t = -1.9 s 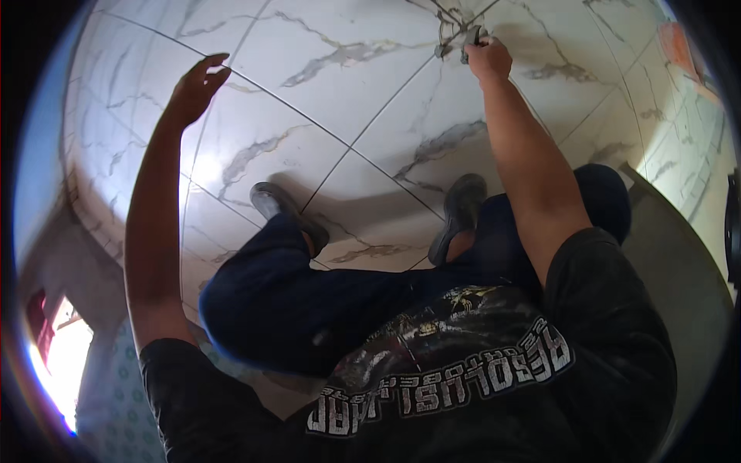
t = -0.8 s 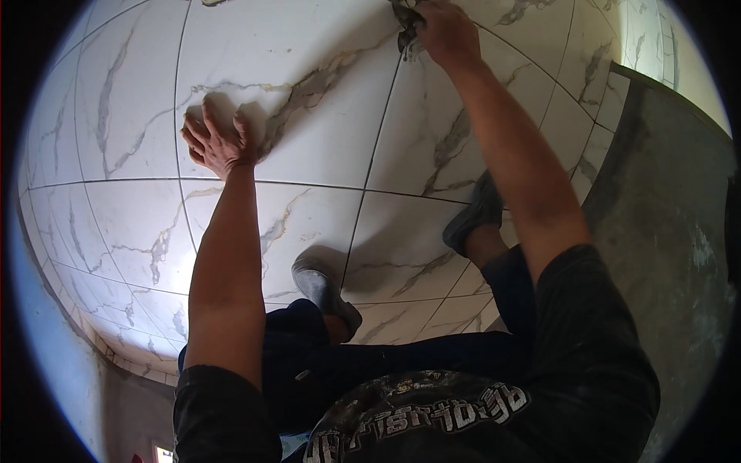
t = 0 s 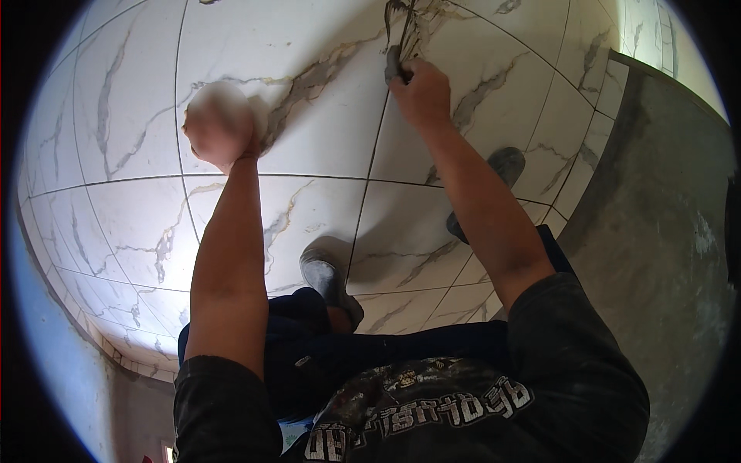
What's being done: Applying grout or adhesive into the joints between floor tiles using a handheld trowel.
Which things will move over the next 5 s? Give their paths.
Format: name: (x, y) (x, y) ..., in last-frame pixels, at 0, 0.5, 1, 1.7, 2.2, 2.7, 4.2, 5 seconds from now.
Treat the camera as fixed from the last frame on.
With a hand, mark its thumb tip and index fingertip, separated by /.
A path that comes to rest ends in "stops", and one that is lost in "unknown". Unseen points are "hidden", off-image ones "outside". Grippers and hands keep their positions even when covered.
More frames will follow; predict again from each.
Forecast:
small dark rubber grout spreader: (396, 66) (382, 97) (394, 89) (385, 107) (377, 122) (373, 131) (384, 150) (362, 161)
right hand: (394, 77)/(406, 70) (400, 106)/(399, 99) (393, 100)/(402, 90) (407, 7)/outside (397, 124)/(391, 117) (380, 141)/(386, 134) (400, 156)/(399, 153) (379, 169)/(377, 165)

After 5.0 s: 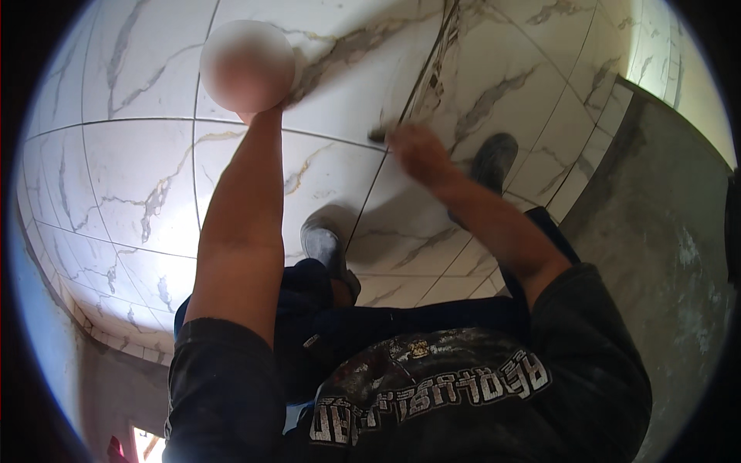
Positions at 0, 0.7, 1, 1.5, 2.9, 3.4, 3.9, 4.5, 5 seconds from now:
small dark rubber grout spreader: (381, 135) hidden outside outside outside outside (459, 10) outside (452, 11)
left hand: (281, 54)/(242, 37) (308, 6)/(298, 4) (223, 88)/(217, 75) (203, 207)/(189, 203) (199, 197)/(185, 201) (172, 152)/(154, 149) (170, 147)/(144, 125) (173, 150)/(145, 126) (147, 170)/(139, 164)

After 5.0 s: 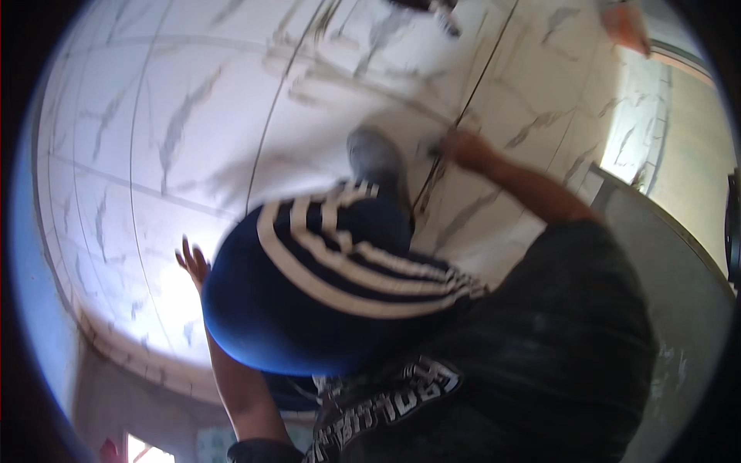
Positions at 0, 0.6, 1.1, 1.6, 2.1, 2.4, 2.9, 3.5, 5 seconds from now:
small dark rubber grout spreader: (438, 147) (421, 192) (420, 175) (387, 230) (404, 188) (418, 150) (297, 97) (296, 92) (270, 105)
metal putty knife with patterned handle: (445, 16) (445, 16) (445, 16) (445, 16) (445, 16) (445, 16) (445, 16) (445, 16) (438, 33)
right hand: (448, 152)/(443, 150) (434, 192)/(432, 187) (429, 186)/(428, 182) (395, 242)/(393, 237) (411, 261)/(408, 258) (416, 160)/(417, 149) (300, 104)/(299, 95) (296, 93)/(298, 92) (456, 61)/(449, 35)

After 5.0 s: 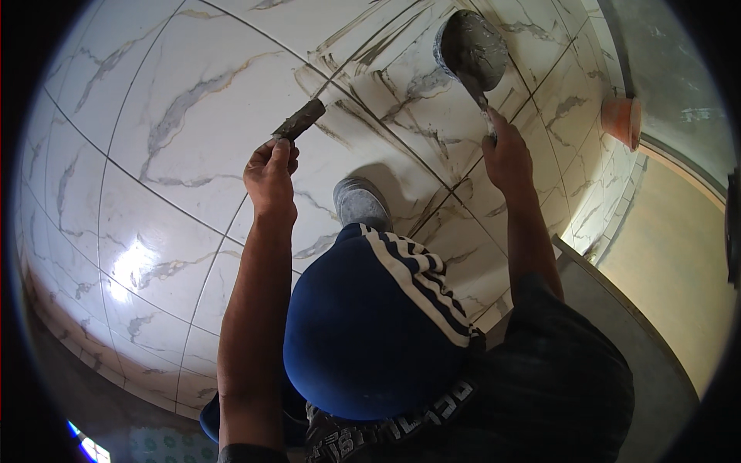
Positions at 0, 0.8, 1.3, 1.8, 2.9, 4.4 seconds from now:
small dark rubber grout spreader: (299, 120) (278, 138) (282, 130) (284, 123) (274, 143) (341, 123)
metal putty knife with patterned handle: (484, 106) (324, 136) (335, 120) (342, 116) (404, 89) (485, 96)
left hand: (282, 141)/(284, 141) (283, 142)/(280, 144) (284, 138)/(277, 137) (277, 130)/(273, 130) (260, 158)/(254, 157) (278, 215)/(282, 202)
right hand: (489, 138)/(492, 111) (363, 161)/(353, 135) (377, 133)/(357, 113) (379, 128)/(363, 109) (434, 109)/(424, 94) (359, 118)/(346, 106)

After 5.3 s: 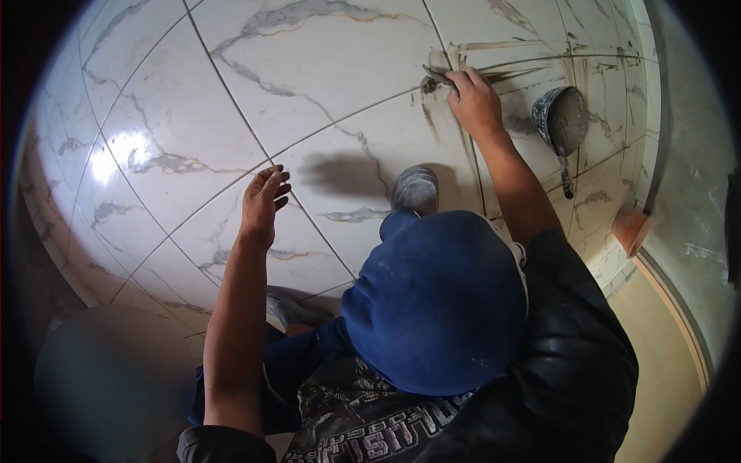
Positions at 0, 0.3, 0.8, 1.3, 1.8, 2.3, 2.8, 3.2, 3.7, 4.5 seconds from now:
small dark rubber grout spreader: (440, 76) (417, 92) (419, 91) (401, 78) (411, 109) (451, 84) (429, 82) (448, 88) (441, 75) (420, 84)
left hand: (276, 173)/(281, 169) (261, 175)/(266, 170) (257, 178)/(262, 172) (252, 182)/(257, 175) (244, 183)/(248, 176) (239, 183)/(244, 177) (238, 186)/(243, 179) (240, 185)/(244, 179) (215, 183)/(212, 175) (188, 159)/(164, 167)
right hand: (456, 91)/(452, 78) (443, 103)/(437, 90) (418, 104)/(428, 98) (425, 85)/(418, 76) (426, 119)/(423, 106) (458, 100)/(460, 89) (451, 90)/(445, 80) (442, 102)/(451, 95) (443, 89)/(450, 81) (427, 101)/(432, 89)

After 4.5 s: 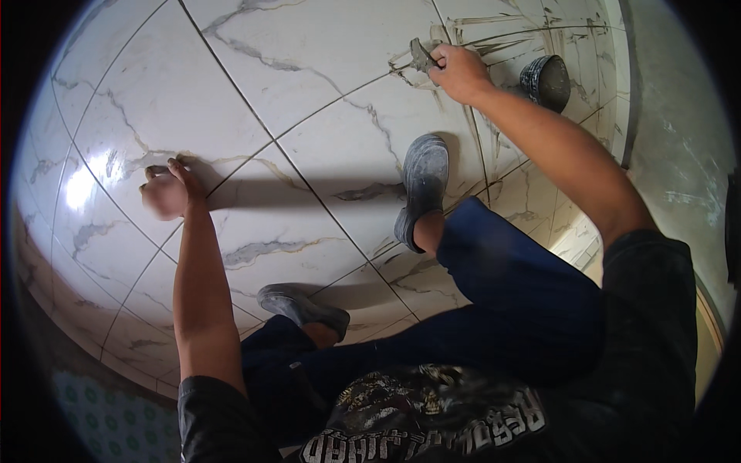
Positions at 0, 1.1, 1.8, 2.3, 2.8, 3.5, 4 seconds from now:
small dark rubber grout spreader: (423, 57) (372, 79) (411, 65) (360, 73) (355, 97) (386, 75) (377, 79)
right hand: (431, 72)/(433, 61) (380, 91)/(387, 83) (406, 83)/(413, 74) (378, 86)/(376, 81) (369, 105)/(370, 95) (400, 84)/(401, 72) (376, 92)/(385, 86)

